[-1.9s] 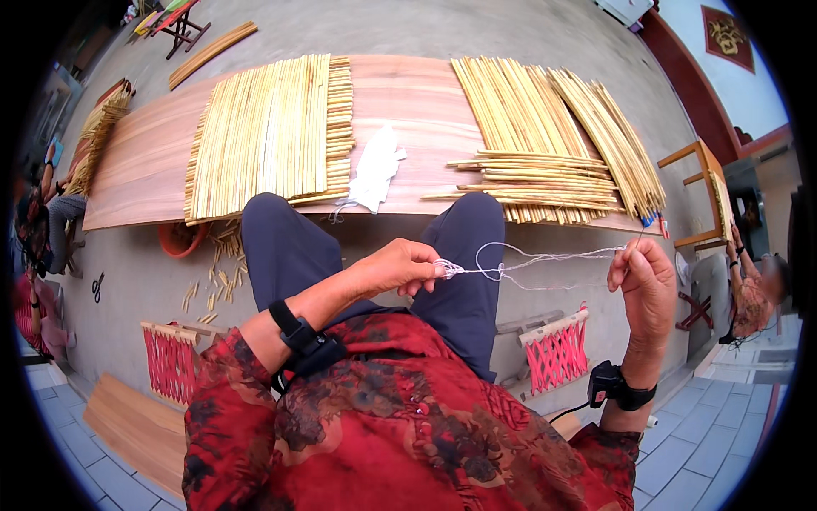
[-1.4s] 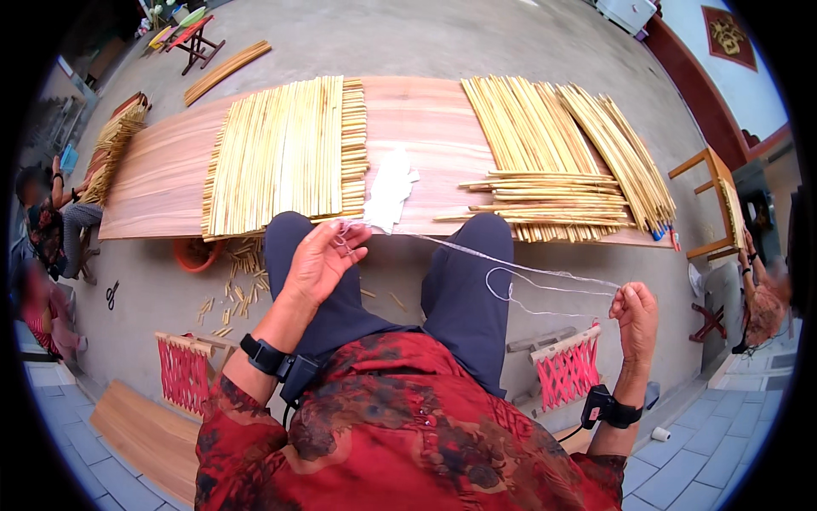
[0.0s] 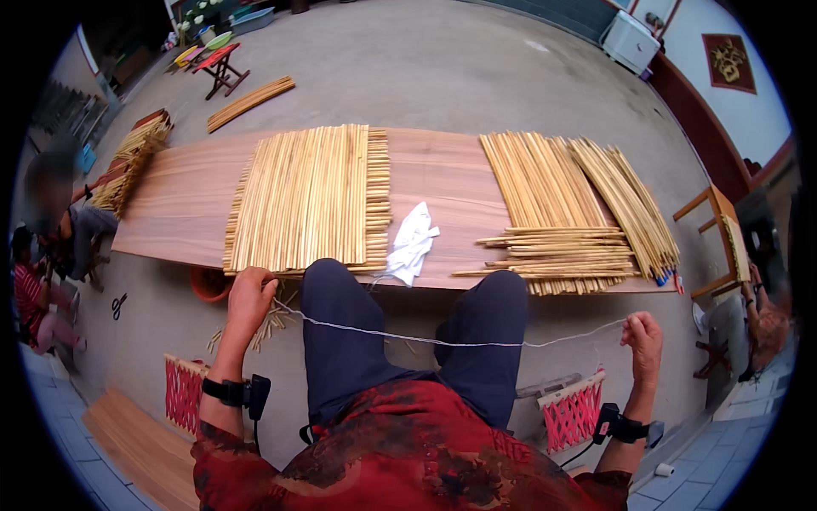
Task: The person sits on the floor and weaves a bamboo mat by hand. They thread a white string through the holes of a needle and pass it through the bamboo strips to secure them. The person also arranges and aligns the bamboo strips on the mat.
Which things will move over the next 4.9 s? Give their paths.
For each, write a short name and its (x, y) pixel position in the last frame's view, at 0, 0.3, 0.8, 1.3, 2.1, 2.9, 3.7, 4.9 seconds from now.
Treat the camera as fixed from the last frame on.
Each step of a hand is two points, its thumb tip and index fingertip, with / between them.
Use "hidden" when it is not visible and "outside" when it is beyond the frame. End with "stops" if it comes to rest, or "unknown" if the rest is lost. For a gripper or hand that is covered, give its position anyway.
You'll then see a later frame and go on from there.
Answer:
white string: (453, 344) (476, 342) (516, 338) (493, 319) (448, 326) (416, 325) (414, 339) (438, 306)
metal needle: hidden hidden (526, 316) (611, 297) hidden hidden hidden hidden
left hand: (274, 284)/(272, 276) (490, 314)/(508, 286) (503, 339)/(499, 343) (336, 307)/(333, 313) (243, 303)/(241, 304) (244, 292)/(242, 287) (286, 277)/(288, 273) (400, 265)/(406, 231)
right hand: (633, 318)/(629, 323) (563, 327)/(560, 330) (533, 332)/(527, 335) (606, 313)/(601, 316) (618, 321)/(614, 325) (527, 299)/(529, 299) (498, 225)/(498, 228) (442, 246)/(448, 241)

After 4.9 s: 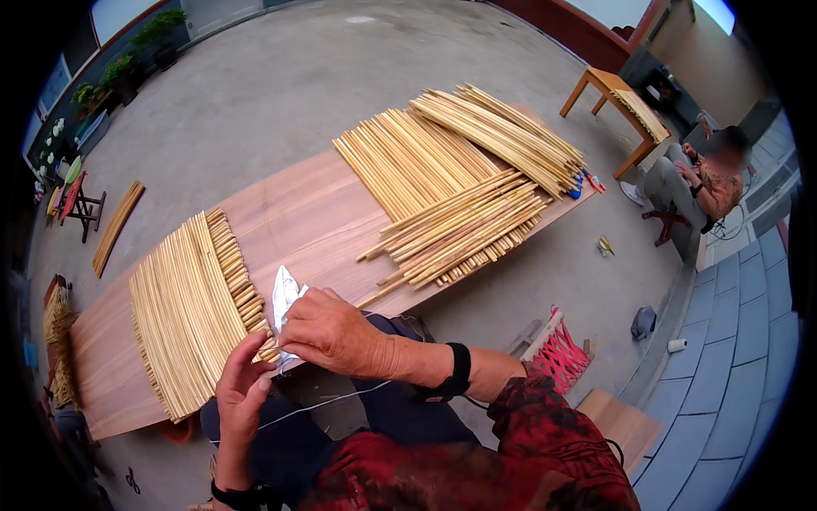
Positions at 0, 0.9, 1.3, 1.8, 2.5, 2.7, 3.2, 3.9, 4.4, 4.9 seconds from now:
white string: (325, 402) (333, 397) (383, 388) (374, 403) (325, 402) (323, 399) (333, 387) (273, 438) (363, 356) (354, 373)
metal needle: hidden hidden (613, 233) (556, 261) (446, 308) (451, 313) (458, 321) hidden hidden hidden
left hand: (270, 382)/(257, 342) (248, 430)/(257, 437) (205, 437)/(210, 445) (212, 436)/(216, 442) (204, 419)/(208, 425) (214, 416)/(218, 422) (237, 405)/(241, 410) (279, 393)/(282, 392) (230, 434)/(237, 439) (207, 436)/(216, 444)
right hand: (294, 344)/(295, 337) (478, 227)/(466, 225) (608, 238)/(605, 235) (558, 273)/(552, 273) (455, 320)/(456, 322) (459, 322)/(461, 324) (468, 327)/(470, 325) (298, 398)/(289, 383) (579, 205)/(567, 205) (548, 258)/(548, 246)

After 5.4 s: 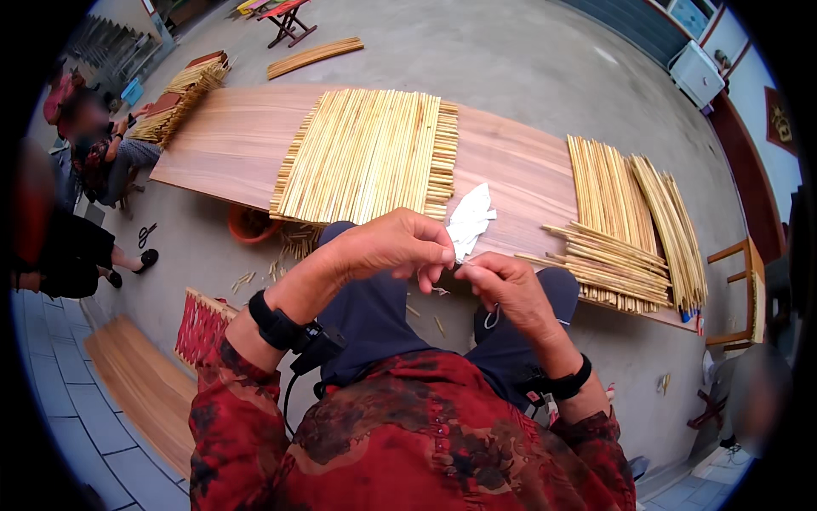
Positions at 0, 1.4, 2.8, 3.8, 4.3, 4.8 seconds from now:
white string: (490, 317) (467, 273) (475, 294) (469, 296) (466, 302) (467, 305)
left hand: (452, 252)/(447, 267) (452, 282)/(463, 278) (462, 273)/(463, 270) (461, 273)/(461, 272) (468, 273)/(465, 275) (471, 274)/(469, 277)
right hand: (472, 270)/(461, 271) (470, 282)/(460, 268) (492, 278)/(492, 245) (483, 277)/(482, 266) (477, 282)/(482, 274) (481, 286)/(484, 282)

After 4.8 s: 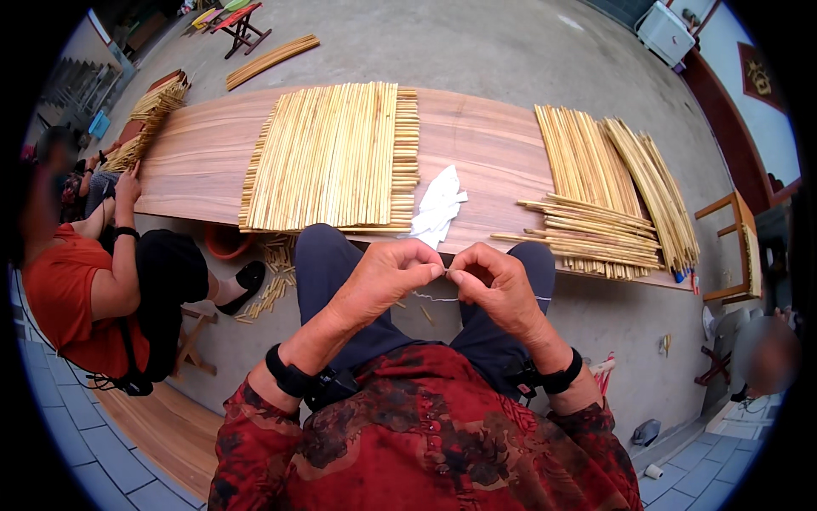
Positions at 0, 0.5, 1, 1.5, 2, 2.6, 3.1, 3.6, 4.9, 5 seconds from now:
white string: (440, 299) (442, 296) (450, 295) (450, 293) (444, 289) (446, 290) (444, 290) (448, 293) (456, 290) (458, 291)
left hand: (440, 266)/(439, 270) (439, 265)/(438, 269) (443, 263)/(443, 265) (444, 253)/(450, 254) (438, 256)/(446, 260) (440, 263)/(444, 269) (443, 271)/(444, 278) (448, 268)/(449, 275) (452, 263)/(455, 260) (452, 261)/(454, 261)
right hand: (454, 277)/(456, 273) (450, 279)/(450, 257) (475, 259)/(472, 260) (456, 269)/(456, 263) (457, 274)/(451, 264) (454, 266)/(454, 261) (451, 270)/(451, 267) (459, 268)/(455, 260) (488, 244)/(479, 246) (493, 239)/(484, 239)

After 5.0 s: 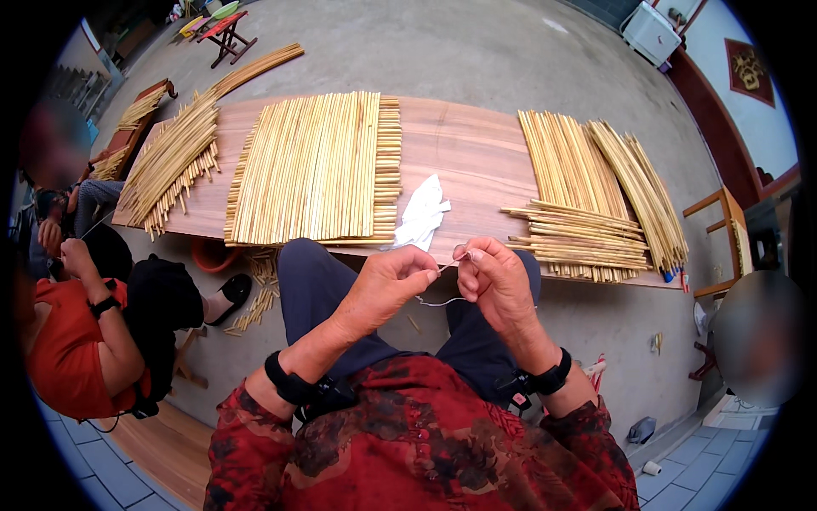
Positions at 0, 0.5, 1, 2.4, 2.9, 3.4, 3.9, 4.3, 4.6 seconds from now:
right hand: (474, 251)/(465, 251) (451, 281)/(444, 276) (472, 260)/(472, 263) (445, 273)/(444, 267) (445, 266)/(442, 262) (445, 273)/(444, 265) (443, 273)/(446, 269) (451, 265)/(451, 263) (455, 262)/(455, 263)

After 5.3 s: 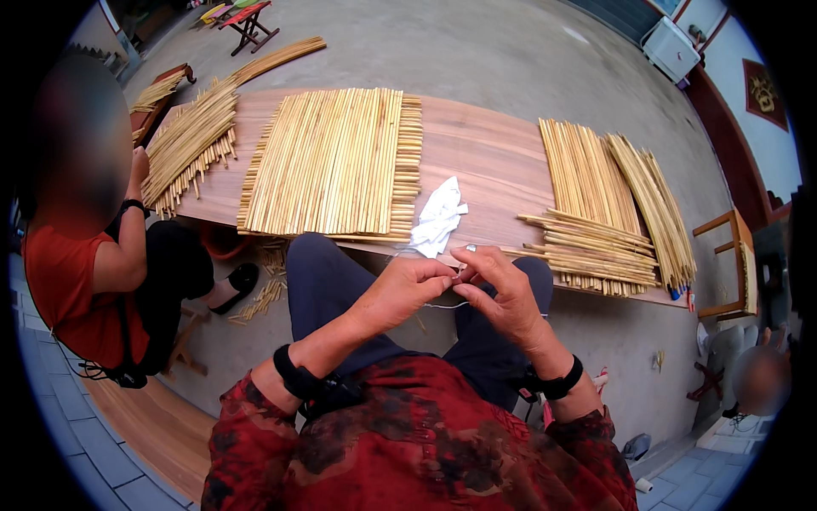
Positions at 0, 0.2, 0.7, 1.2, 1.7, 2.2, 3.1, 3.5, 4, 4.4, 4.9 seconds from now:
white string: (449, 307) (442, 313) (439, 307) (438, 315) (437, 263) (464, 315) (442, 267) (386, 255) (412, 262) (427, 290) (341, 313)
left hand: (453, 277)/(462, 279) (450, 282)/(459, 286) (439, 289)/(442, 297) (426, 279)/(431, 290) (184, 186)/(190, 184) (156, 219)/(157, 223) (372, 251)/(378, 261) (272, 221)/(278, 229) (303, 252)/(306, 259) (332, 264)/(331, 245) (490, 305)/(495, 284)
right hand: (464, 286)/(460, 258) (456, 289)/(453, 271) (467, 292)/(468, 285) (452, 301)/(448, 283) (584, 302)/(577, 305) (666, 334)/(658, 333) (568, 297)/(566, 296) (614, 295)/(613, 295) (651, 290)/(651, 293) (652, 281)/(655, 285) (498, 293)/(503, 286)

